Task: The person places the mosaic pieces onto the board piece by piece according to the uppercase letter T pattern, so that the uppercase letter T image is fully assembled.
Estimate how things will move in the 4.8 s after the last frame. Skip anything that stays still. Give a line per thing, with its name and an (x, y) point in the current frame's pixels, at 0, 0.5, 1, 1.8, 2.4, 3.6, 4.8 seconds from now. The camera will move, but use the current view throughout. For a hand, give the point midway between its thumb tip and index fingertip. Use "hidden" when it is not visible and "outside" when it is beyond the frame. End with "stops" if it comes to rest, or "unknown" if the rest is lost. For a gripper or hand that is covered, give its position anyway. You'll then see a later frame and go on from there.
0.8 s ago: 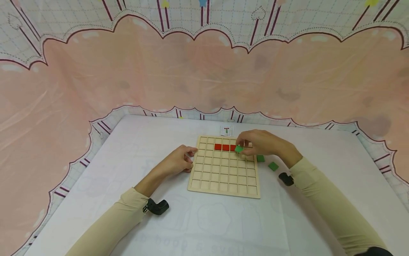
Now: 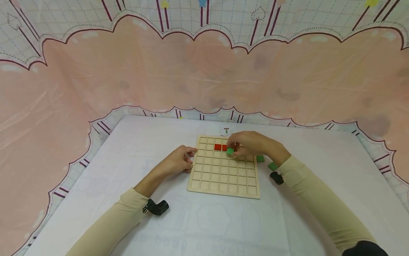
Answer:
right hand: (226, 153) (222, 154) (221, 155) (230, 152) (247, 153) (260, 159) (260, 159)

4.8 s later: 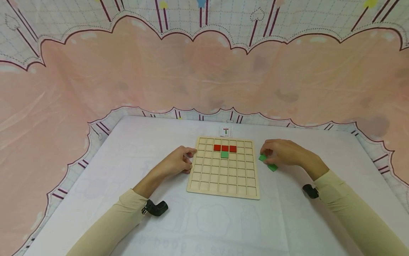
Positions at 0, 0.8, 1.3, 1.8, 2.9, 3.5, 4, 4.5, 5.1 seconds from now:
green square mosaic tile: (263, 158) (262, 157) (258, 155) (251, 155) (237, 156) (232, 158) (227, 160) (225, 162) (224, 163)
right hand: (259, 160) (259, 158) (254, 156) (246, 156) (232, 158) (227, 160) (223, 162) stops

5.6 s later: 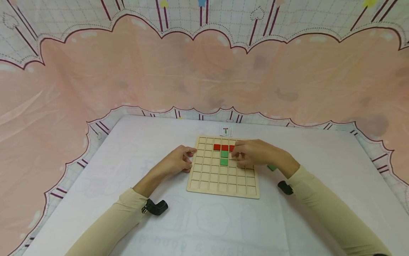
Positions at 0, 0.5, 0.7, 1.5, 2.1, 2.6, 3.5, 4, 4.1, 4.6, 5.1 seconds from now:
green square mosaic tile: (272, 168) (272, 168) (272, 168) (272, 167) (272, 167) (271, 165) (270, 164) (267, 163) (266, 163) (261, 162) (254, 161)
right hand: (231, 162) (242, 161) (247, 161) (260, 164) (269, 168) (267, 167) (267, 167) (265, 165) (264, 164) (259, 163) (249, 162)

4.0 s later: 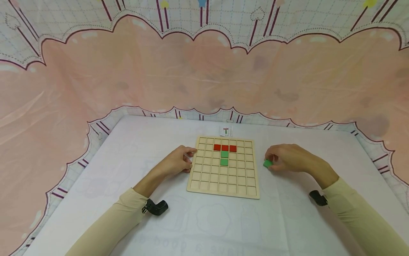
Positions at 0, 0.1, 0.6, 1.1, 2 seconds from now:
green square mosaic tile: (267, 164) (267, 163) (261, 162) (254, 162) (238, 163)
right hand: (265, 165) (264, 165) (259, 163) (250, 163) (233, 164)

